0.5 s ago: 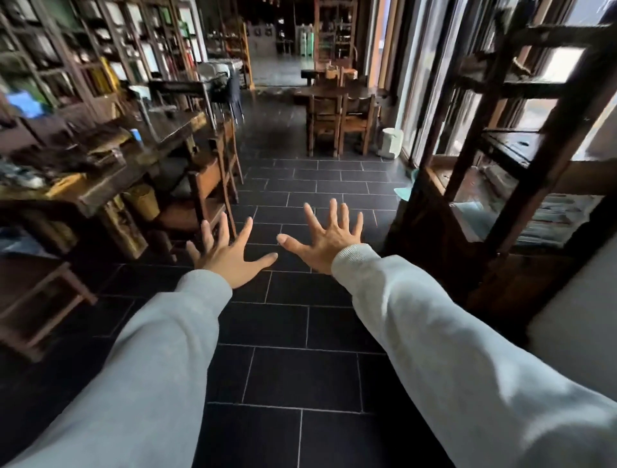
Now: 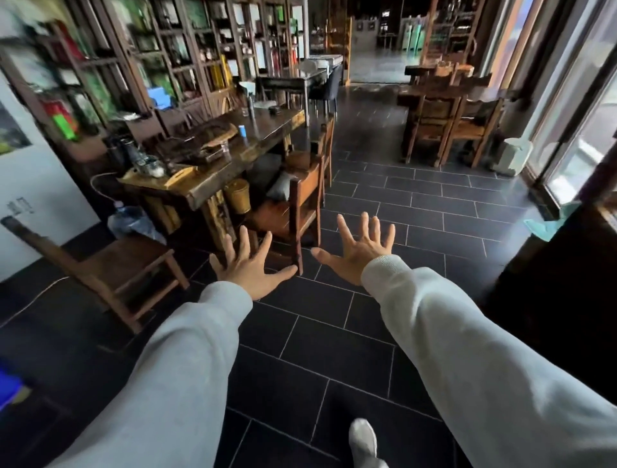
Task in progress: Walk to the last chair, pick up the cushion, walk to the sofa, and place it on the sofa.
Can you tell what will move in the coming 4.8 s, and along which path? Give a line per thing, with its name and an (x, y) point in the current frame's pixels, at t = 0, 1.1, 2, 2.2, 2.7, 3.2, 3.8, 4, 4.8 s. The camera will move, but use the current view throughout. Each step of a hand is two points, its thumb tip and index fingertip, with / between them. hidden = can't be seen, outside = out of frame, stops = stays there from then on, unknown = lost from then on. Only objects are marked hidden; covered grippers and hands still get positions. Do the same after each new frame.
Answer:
long gray cushion: (281, 186) (281, 186) (281, 186) (281, 186) (283, 186) (256, 175) (207, 158) (184, 162) (165, 276)
left hand: (296, 266)/(268, 232) (273, 157)/(258, 151) (276, 174)/(267, 182) (281, 186)/(274, 193) (276, 187)/(270, 194) (241, 175)/(232, 186) (188, 165)/(174, 168) (171, 173)/(155, 178) (228, 279)/(237, 301)
right hand: (314, 248)/(339, 213) (276, 155)/(287, 151) (283, 173)/(287, 172) (285, 176)/(290, 174) (287, 176)/(295, 179) (261, 158)/(266, 166) (219, 134)/(216, 142) (194, 135)/(189, 141) (119, 247)/(101, 254)

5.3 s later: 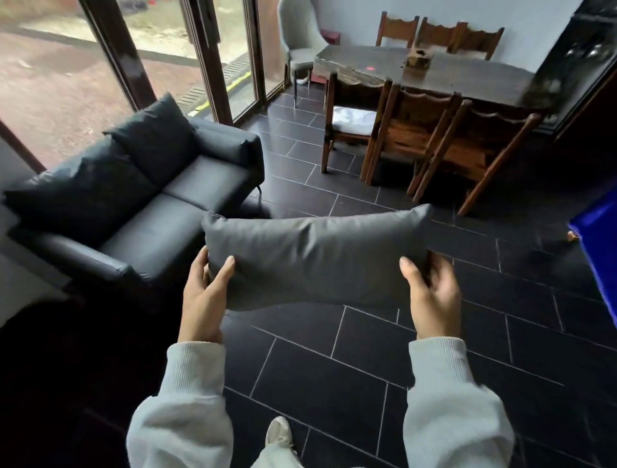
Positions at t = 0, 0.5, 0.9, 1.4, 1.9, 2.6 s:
long gray cushion: (316, 260) (223, 182) (183, 134) (111, 142) (94, 210) (113, 247)
left hand: (231, 260)/(218, 244) (160, 195)/(148, 188) (131, 151)/(117, 158) (67, 167)/(78, 183) (105, 233)/(111, 243) (134, 256)/(138, 264)
right hand: (404, 262)/(415, 250) (282, 170)/(285, 159) (224, 110)/(234, 108) (120, 106)/(132, 108) (68, 189)/(69, 189) (82, 237)/(76, 235)

